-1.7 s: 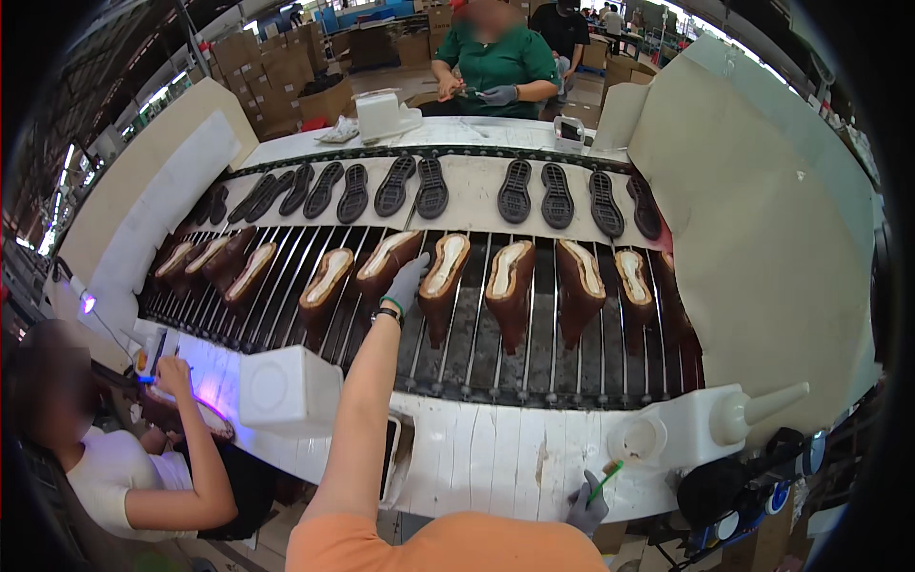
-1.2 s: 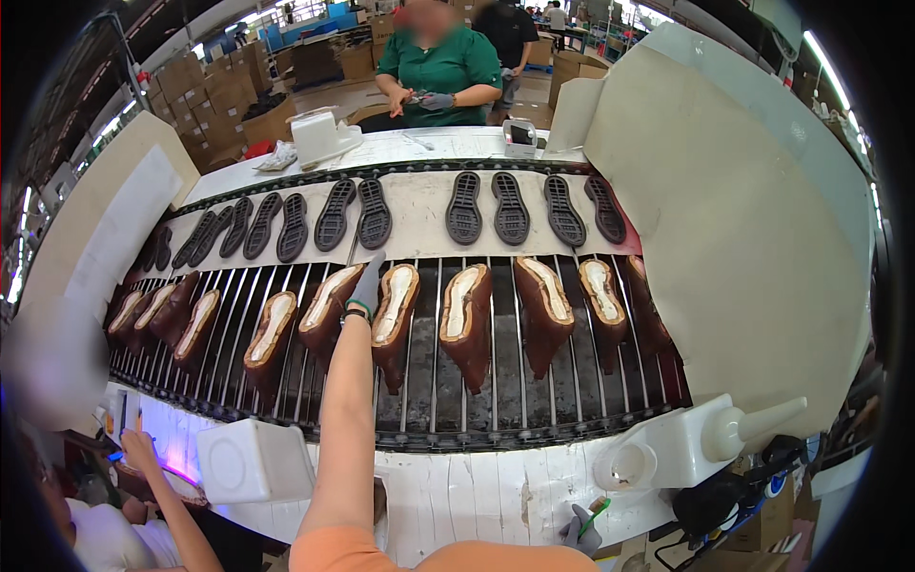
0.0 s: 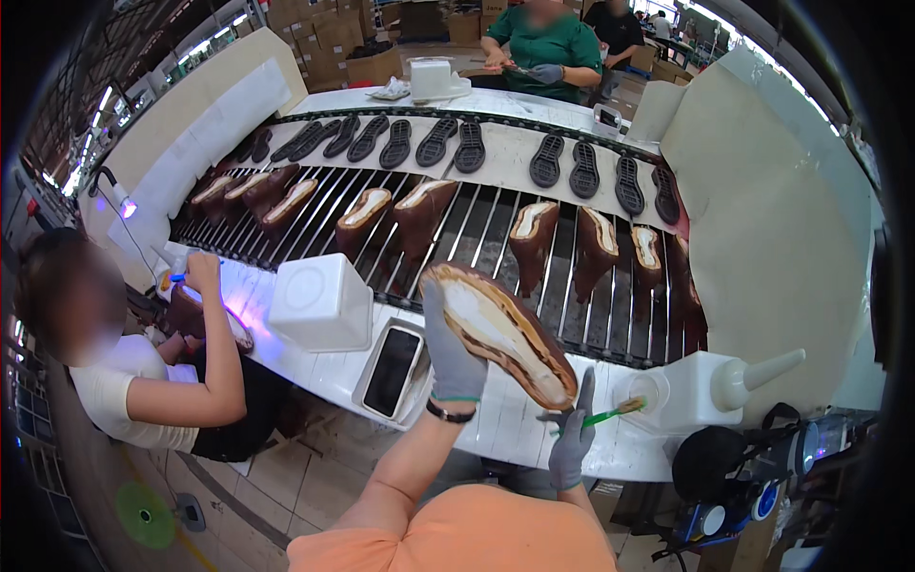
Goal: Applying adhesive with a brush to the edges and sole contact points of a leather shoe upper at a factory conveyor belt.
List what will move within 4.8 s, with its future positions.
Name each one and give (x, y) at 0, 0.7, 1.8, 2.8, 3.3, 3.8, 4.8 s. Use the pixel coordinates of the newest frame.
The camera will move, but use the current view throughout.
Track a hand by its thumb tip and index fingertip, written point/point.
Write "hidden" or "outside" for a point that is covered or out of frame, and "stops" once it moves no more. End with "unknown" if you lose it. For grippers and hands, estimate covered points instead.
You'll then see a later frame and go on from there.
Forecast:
green adhesive brush: (606, 415) (615, 347) (640, 404) (535, 425) (540, 425) (535, 442) (570, 399)
brown leather boot upper: (497, 335) (490, 385) (491, 408) (512, 411) (518, 414) (522, 417) (526, 417)
left hand: (431, 284)/(457, 268) (509, 394)/(499, 365) (504, 438)/(488, 395) (530, 441)/(498, 402) (534, 448)/(502, 412) (541, 446)/(510, 410) (547, 444)/(515, 412)
right hand: (583, 409)/(588, 378) (603, 370)/(598, 351) (640, 419)/(644, 424) (553, 440)/(548, 426) (553, 443)/(556, 426) (552, 459)/(554, 442) (584, 411)/(584, 403)

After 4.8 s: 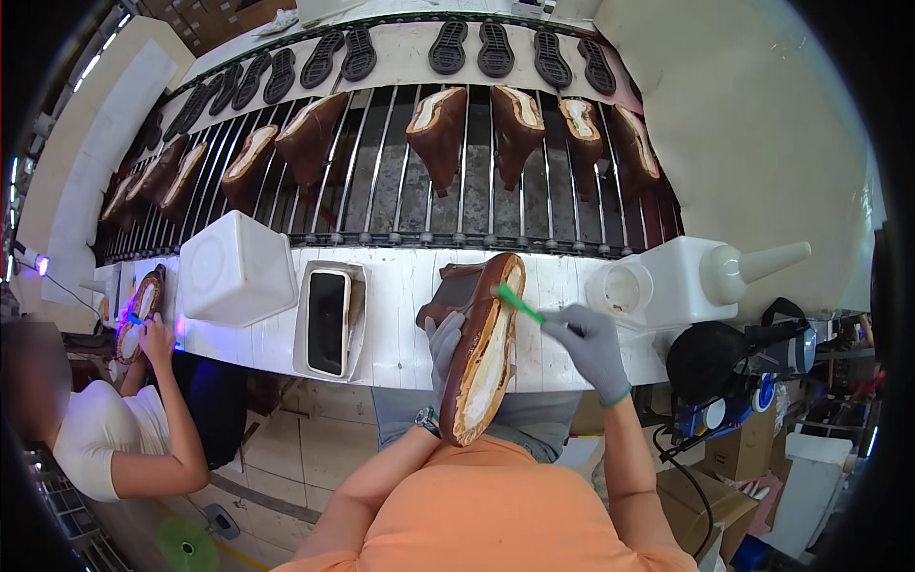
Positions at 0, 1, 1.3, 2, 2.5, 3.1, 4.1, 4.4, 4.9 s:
green adhesive brush: (528, 310) (502, 386) (521, 340) (489, 422) (505, 408) (500, 373) (507, 307) (509, 284) (636, 303)
brown leather boot upper: (478, 345) (480, 343) (478, 346) (481, 335) (489, 344) (481, 323) (490, 278) (485, 273) (449, 263)
left hand: (511, 371)/(460, 344) (511, 370)/(462, 341) (512, 370)/(457, 339) (516, 354)/(476, 315) (515, 371)/(498, 299) (480, 386)/(501, 305) (480, 333)/(514, 268) (471, 320)/(496, 255) (439, 289)/(440, 262)
right hand: (548, 323)/(546, 313) (529, 401)/(525, 382) (536, 367)/(532, 352) (524, 413)/(518, 399) (542, 413)/(536, 395) (547, 375)/(547, 354) (558, 305)/(551, 282) (558, 292)/(552, 271) (643, 327)/(645, 327)

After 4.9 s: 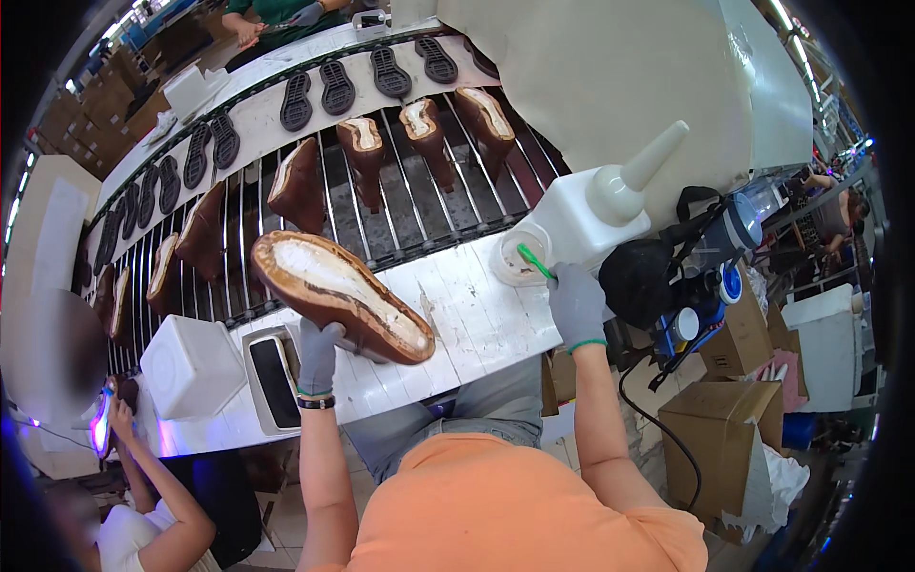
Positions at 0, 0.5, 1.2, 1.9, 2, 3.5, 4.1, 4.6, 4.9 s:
green adhesive brush: (535, 262) (540, 275) (447, 345) (400, 246) (395, 237) (420, 333) (407, 286) (458, 346) (456, 350)
brown leather boot upper: (343, 297) (356, 370) (383, 327) (396, 330) (395, 329) (367, 339) (372, 329) (392, 347) (416, 364)
left hand: (339, 324)/(339, 300) (327, 346)/(380, 342) (341, 312)/(356, 279) (398, 339)/(354, 287) (401, 341)/(354, 287) (338, 330)/(340, 293) (337, 312)/(342, 282) (347, 302)/(375, 291) (386, 305)/(426, 304)
right hand: (552, 280)/(555, 279) (549, 285)/(540, 284) (482, 343)/(462, 325) (435, 255)/(419, 236) (430, 248)/(414, 229) (457, 316)/(437, 309) (451, 287)/(435, 277) (485, 330)/(463, 323) (486, 331)/(462, 324)

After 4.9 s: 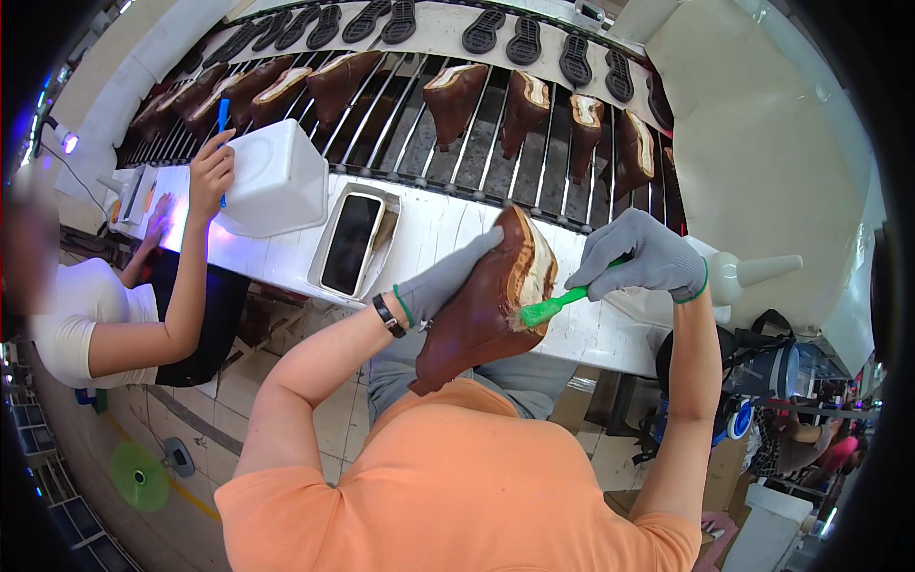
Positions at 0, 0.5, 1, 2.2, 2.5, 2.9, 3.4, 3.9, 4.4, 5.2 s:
green adhesive brush: (558, 302) (552, 270) (550, 255) (599, 107) (559, 204) (570, 165) (498, 286) (574, 267) (531, 256) (534, 299)
brown leather boot upper: (489, 300) (495, 322) (500, 325) (483, 190) (473, 198) (472, 204) (467, 204) (463, 168) (473, 257) (470, 246)
left hand: (501, 232)/(528, 257) (555, 358)/(566, 322) (554, 353)/(566, 326) (481, 203)/(451, 182) (466, 207)/(456, 193) (458, 212)/(459, 204) (471, 204)/(459, 185) (492, 221)/(465, 161) (468, 294)/(453, 214) (457, 312)/(446, 241)
right hand: (593, 301)/(577, 283) (584, 274)/(566, 253) (585, 270)/(571, 245) (620, 148)/(617, 124) (596, 202)/(587, 180) (605, 188)/(596, 169) (544, 287)/(539, 262) (587, 299)/(585, 275) (546, 277)/(542, 270) (549, 310)/(542, 313)

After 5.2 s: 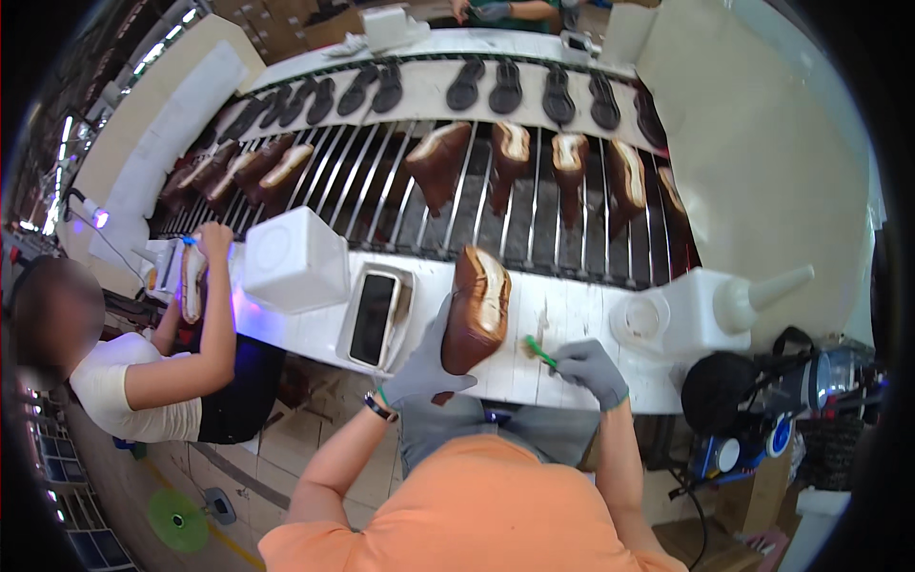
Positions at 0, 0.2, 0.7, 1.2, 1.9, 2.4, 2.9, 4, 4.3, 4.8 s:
green adhesive brush: (543, 355) (584, 352) (592, 350) (595, 356) (587, 369) (583, 362) (597, 345) (646, 332) (649, 342) (543, 383)
brown leather boot upper: (475, 312) (421, 314) (341, 140) (371, 165) stops
brown leather boot upper: (509, 159) (509, 159) (509, 159) (509, 159) (500, 171) (515, 175) (443, 213) (461, 342) (476, 354) (508, 364)
left hand: (466, 376)/(451, 310) (400, 365)/(416, 324) (353, 171)/(333, 162) (374, 203)/(359, 199) (486, 127)/(495, 138) (515, 138)/(521, 146) (402, 202)/(407, 190) (504, 365)/(494, 332) (475, 354)/(492, 334) (482, 349)/(506, 328)
right hand: (559, 364)/(553, 367) (582, 366)/(569, 365) (595, 366)/(578, 363) (598, 372)/(581, 370) (589, 380)/(574, 382) (587, 376)/(568, 374) (600, 366)/(583, 356) (651, 351)/(656, 348) (654, 355)/(643, 351) (557, 399)/(555, 380)

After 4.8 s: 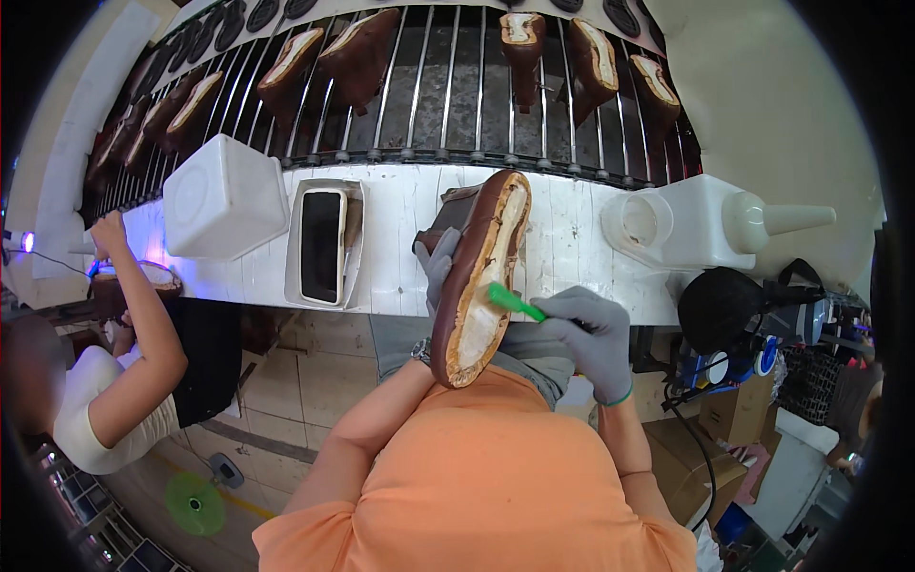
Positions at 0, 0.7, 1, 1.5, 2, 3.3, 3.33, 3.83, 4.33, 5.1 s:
green adhesive brush: (523, 306) (523, 289) (535, 250) (542, 235) (550, 197) (510, 336) (504, 347) (503, 367) (521, 332) (554, 212)
brown leather boot upper: (476, 277) (485, 281) hidden hidden hidden (491, 278) (491, 279) (486, 272) (486, 301) (506, 233)
left hand: (442, 266)/(469, 235) (501, 289)/(463, 264) unknown
right hand: (542, 325)/(538, 302) (541, 311)/(540, 290) (551, 275)/(550, 256) (558, 259)/(558, 243) (566, 222)/(566, 211) (541, 348)/(534, 328) (540, 357)/(532, 338) (538, 363)/(530, 344) (554, 354)/(551, 330) (594, 241)/(595, 208)

